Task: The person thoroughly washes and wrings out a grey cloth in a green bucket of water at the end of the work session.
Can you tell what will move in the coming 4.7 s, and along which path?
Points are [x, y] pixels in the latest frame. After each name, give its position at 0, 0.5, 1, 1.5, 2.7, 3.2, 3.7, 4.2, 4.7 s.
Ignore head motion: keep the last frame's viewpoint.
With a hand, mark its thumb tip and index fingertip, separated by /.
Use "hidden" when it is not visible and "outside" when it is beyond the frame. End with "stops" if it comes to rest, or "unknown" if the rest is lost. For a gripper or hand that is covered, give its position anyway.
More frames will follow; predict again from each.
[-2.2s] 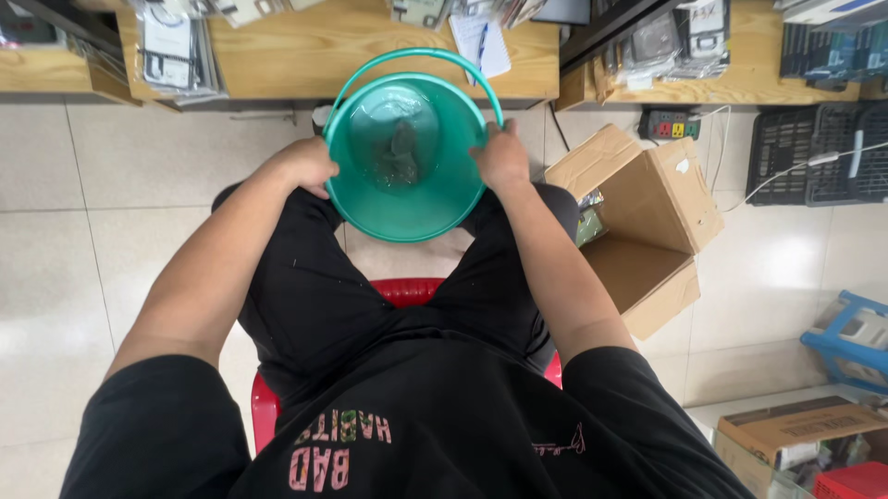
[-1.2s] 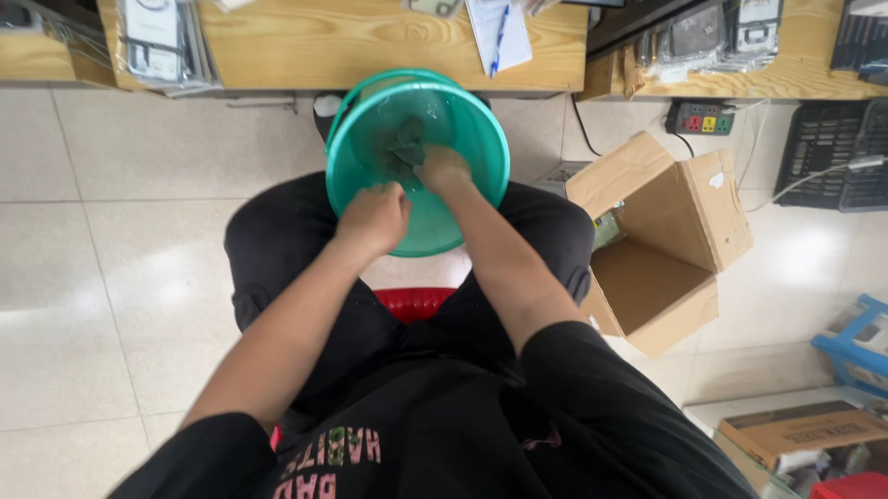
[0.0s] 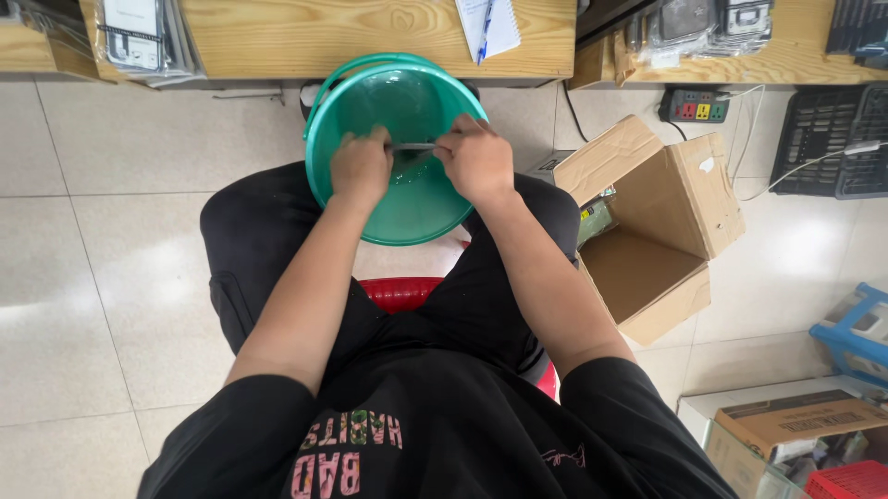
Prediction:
grey cloth: [411, 150] [397, 158] [400, 151] [365, 142] [362, 143] [392, 140] [381, 157] [387, 146] [400, 153]
left hand: [394, 159]/[388, 152] [377, 151]/[372, 143] [397, 121]/[382, 118] [381, 160]/[379, 162] [374, 132]/[378, 148] [380, 114]/[364, 108] [369, 121]/[369, 144] [366, 120]/[385, 138] [389, 128]/[366, 133]
right hand: [443, 158]/[446, 160] [440, 163]/[453, 163] [394, 126]/[421, 121] [344, 154]/[363, 160] [337, 166]/[355, 173] [406, 131]/[405, 121] [384, 128]/[389, 142] [388, 93]/[407, 95] [390, 158]/[411, 144]

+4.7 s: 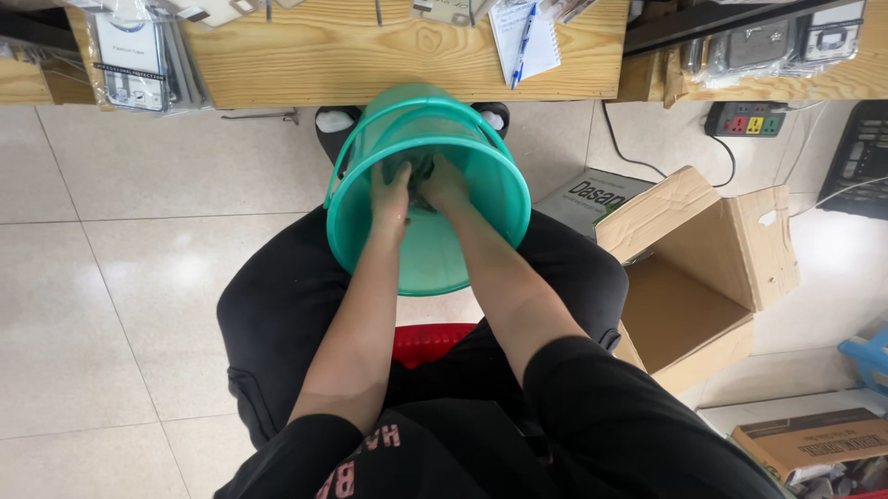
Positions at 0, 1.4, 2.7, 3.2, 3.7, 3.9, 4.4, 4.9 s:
grey cloth: [418, 177] [403, 174] [386, 175] [408, 178] [406, 191] [385, 185] [408, 180] [397, 187]
left hand: [407, 153]/[381, 154] [418, 156]/[408, 162] [386, 152]/[401, 163] [385, 155]/[390, 168] [398, 152]/[387, 163] [392, 154]/[405, 169] [378, 145]/[387, 171] [386, 158]/[389, 169]
right hand: [407, 179]/[429, 160] [382, 179]/[385, 183] [362, 207]/[376, 206] [409, 124]/[427, 116] [382, 184]/[395, 172] [362, 219]/[377, 223] [415, 139]/[434, 147] [387, 185]/[393, 190]

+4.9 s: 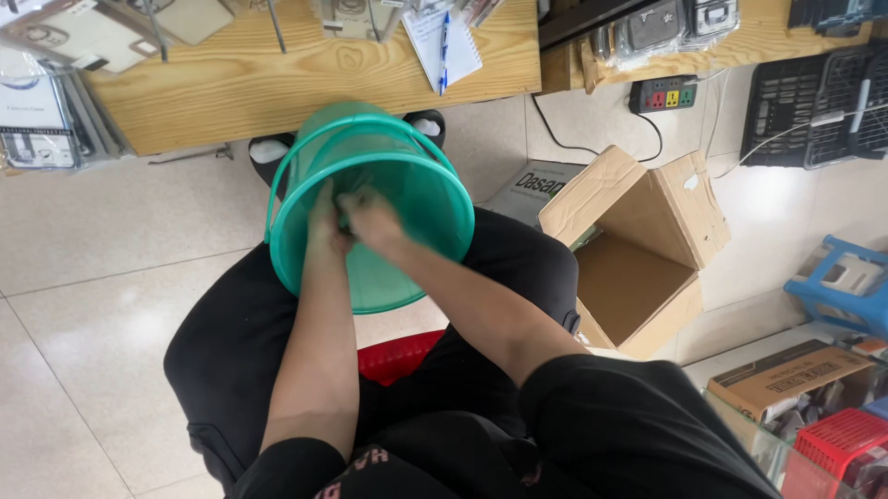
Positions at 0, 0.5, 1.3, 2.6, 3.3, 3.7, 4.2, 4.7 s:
grey cloth: [348, 205] [357, 201] [337, 191] [342, 194] [356, 192] [359, 182] [349, 203] [356, 190]
left hand: [333, 179]/[339, 189] [326, 172]/[352, 183] [337, 180]/[342, 183] [341, 169]/[349, 175] [347, 167]/[324, 159] [346, 175]/[327, 179] [324, 189]/[331, 210] [380, 206]/[356, 195]
right hand: [337, 204]/[345, 209] [350, 148]/[364, 153] [314, 225]/[323, 226] [319, 235]/[344, 245] [350, 169]/[372, 167] [339, 199]/[363, 186] [354, 178]/[362, 177] [378, 185]/[390, 175]

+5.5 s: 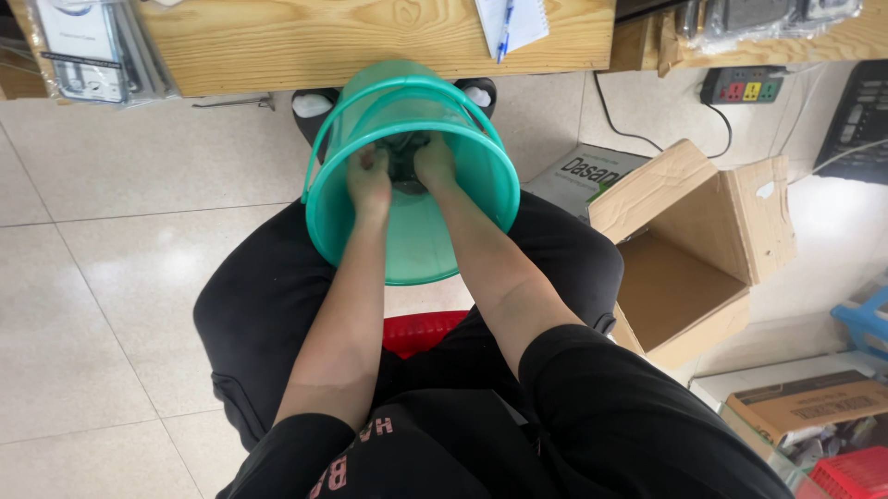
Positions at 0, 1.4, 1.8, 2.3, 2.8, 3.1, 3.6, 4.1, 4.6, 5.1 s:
grey cloth: [402, 159] [381, 173] [396, 172] [387, 152] [384, 169] [389, 183] [387, 158] [374, 172] [403, 161] [405, 152]
left hand: [390, 143]/[374, 138] [370, 135]/[377, 153] [379, 142]/[400, 173] [408, 146]/[362, 141] [370, 126]/[384, 140] [369, 140]/[386, 153] [399, 144]/[367, 143] [377, 161]/[361, 157] [365, 127]/[383, 144] [405, 135]/[376, 132]
right hand: [422, 153]/[422, 139] [370, 152]/[365, 150] [385, 128]/[399, 130] [395, 188]/[418, 143] [372, 165]/[376, 176] [374, 145]/[386, 149] [408, 176]/[420, 134] [343, 188]/[357, 192] [400, 119]/[410, 129] [402, 174]/[427, 141]

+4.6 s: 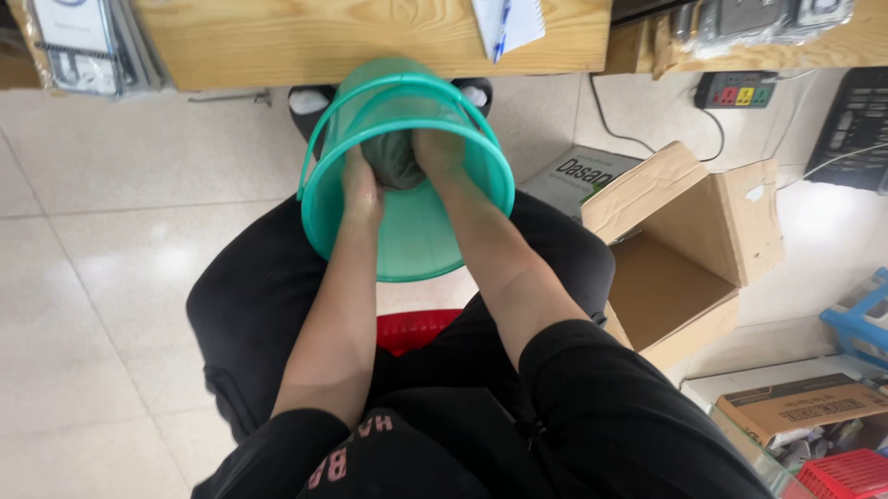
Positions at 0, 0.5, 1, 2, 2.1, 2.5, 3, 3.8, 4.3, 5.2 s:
grey cloth: [394, 159] [396, 150] [378, 158] [380, 164] [370, 166] [408, 195] [403, 202] [393, 180] [423, 199] [417, 219]
left hand: [356, 125]/[374, 142] [395, 133]/[366, 131] [381, 146]/[391, 163] [367, 126]/[382, 140] [361, 126]/[386, 134] [397, 140]/[423, 156] [454, 224]/[444, 196] [412, 199]/[383, 161] [408, 188]/[410, 193] [408, 177]/[406, 183]
right hand: [390, 117]/[400, 127] [393, 172]/[418, 140] [362, 151]/[369, 153] [372, 167]/[381, 154] [363, 186]/[373, 168] [403, 156]/[408, 176] [389, 168]/[407, 189] [380, 148]/[403, 156] [405, 191]/[411, 204] [388, 200]/[398, 200]

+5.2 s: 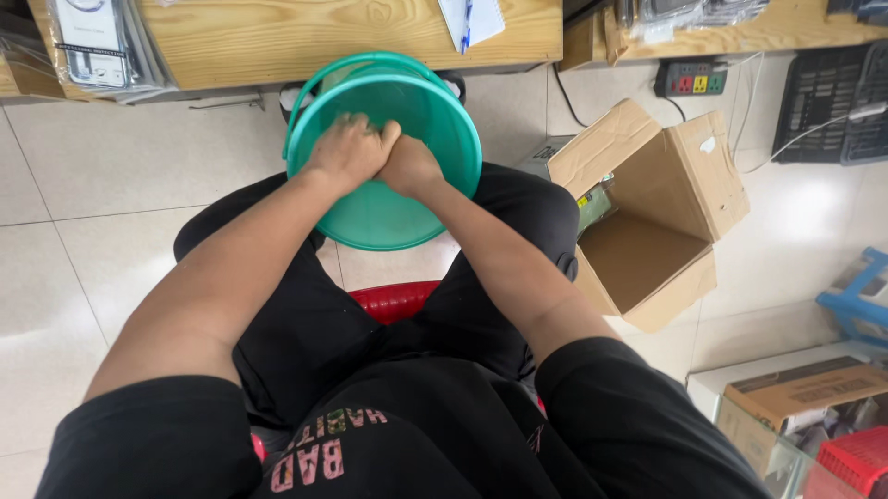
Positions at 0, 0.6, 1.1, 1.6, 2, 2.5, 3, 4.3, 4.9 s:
grey cloth: [398, 174] [391, 181] [397, 173] [394, 149] [395, 145] [388, 140] [403, 180] [436, 173] [414, 192]
left hand: [387, 135]/[386, 140] [397, 125]/[396, 136] [403, 124]/[399, 135] [404, 107]/[397, 118] [403, 111]/[402, 127] [386, 151]/[377, 139] [424, 193]/[426, 175] [477, 237]/[434, 247] [447, 234]/[455, 196]
right hand: [373, 166]/[382, 167] [373, 189]/[397, 184] [374, 175]/[400, 187] [379, 149]/[399, 179] [376, 141]/[395, 167] [394, 113]/[391, 166] [411, 147]/[390, 114] [441, 135]/[429, 117] [386, 196]/[371, 148]

